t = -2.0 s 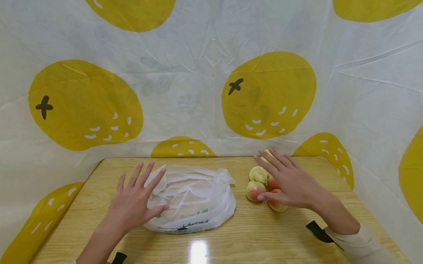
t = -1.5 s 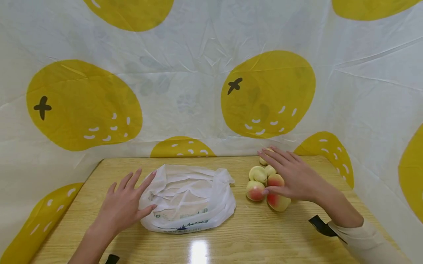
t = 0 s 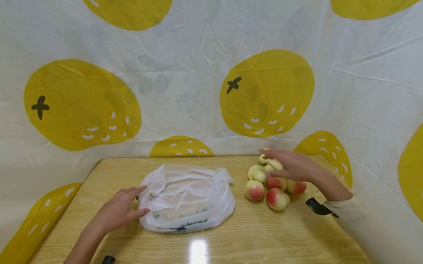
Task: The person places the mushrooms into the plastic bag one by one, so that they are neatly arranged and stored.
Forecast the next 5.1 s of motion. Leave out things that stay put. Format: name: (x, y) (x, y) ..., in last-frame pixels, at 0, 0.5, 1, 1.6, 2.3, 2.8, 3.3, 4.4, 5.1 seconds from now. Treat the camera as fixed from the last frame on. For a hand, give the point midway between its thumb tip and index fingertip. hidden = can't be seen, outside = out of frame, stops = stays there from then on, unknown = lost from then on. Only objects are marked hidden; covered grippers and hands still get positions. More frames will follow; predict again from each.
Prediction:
pale yellow toy mushroom with a pink-tinged cap: (256, 174) (256, 174) (256, 174) (253, 171) (251, 171) (250, 170) (251, 168) (248, 168) (243, 168)
right hand: (267, 165) (263, 167) (261, 171) (258, 171) (256, 170) (255, 169) (254, 166) (250, 167) (246, 168)

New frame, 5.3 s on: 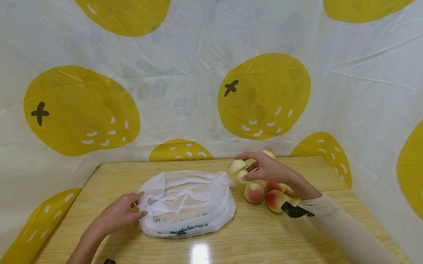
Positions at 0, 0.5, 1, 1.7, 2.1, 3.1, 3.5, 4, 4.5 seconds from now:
pale yellow toy mushroom with a pink-tinged cap: (239, 170) (230, 170) (221, 170) (209, 170) (199, 172) (185, 174) (178, 178) (172, 182) (169, 184)
right hand: (242, 170) (233, 170) (224, 170) (212, 172) (201, 173) (185, 176) (179, 178) (172, 181) (170, 185)

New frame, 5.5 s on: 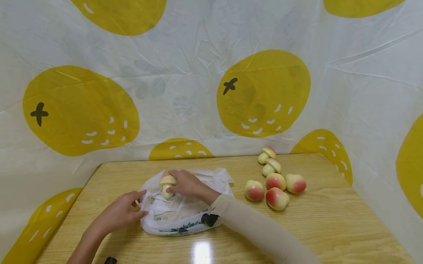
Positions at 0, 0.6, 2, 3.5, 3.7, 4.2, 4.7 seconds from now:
right hand: (170, 183) (175, 180) (215, 174) (253, 181) (254, 183) (256, 186) (256, 187)

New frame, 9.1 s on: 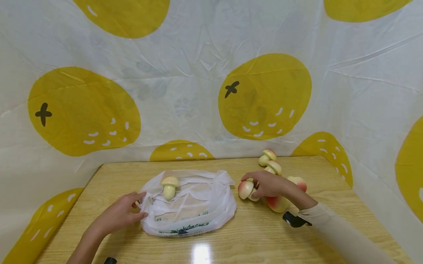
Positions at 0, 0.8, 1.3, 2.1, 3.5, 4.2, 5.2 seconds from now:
pale yellow toy mushroom with a red-tinged cap: (248, 190) (245, 183) (244, 178) (235, 169) (217, 165) (208, 167) (197, 174)
right hand: (253, 190) (249, 183) (246, 178) (239, 169) (221, 164) (212, 166) (198, 172)

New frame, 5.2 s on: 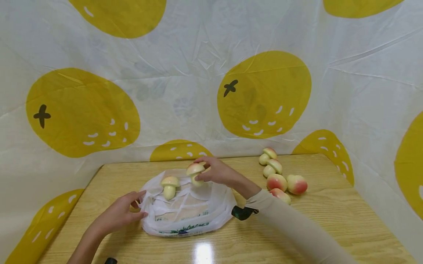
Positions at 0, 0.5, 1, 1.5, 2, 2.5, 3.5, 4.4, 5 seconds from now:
pale yellow toy mushroom with a red-tinged cap: (196, 174) (190, 177) (188, 182) (187, 183) stops
right hand: (197, 172) (192, 176) (190, 180) (190, 182) (191, 182) (191, 186) (224, 166) (259, 159) (272, 160)

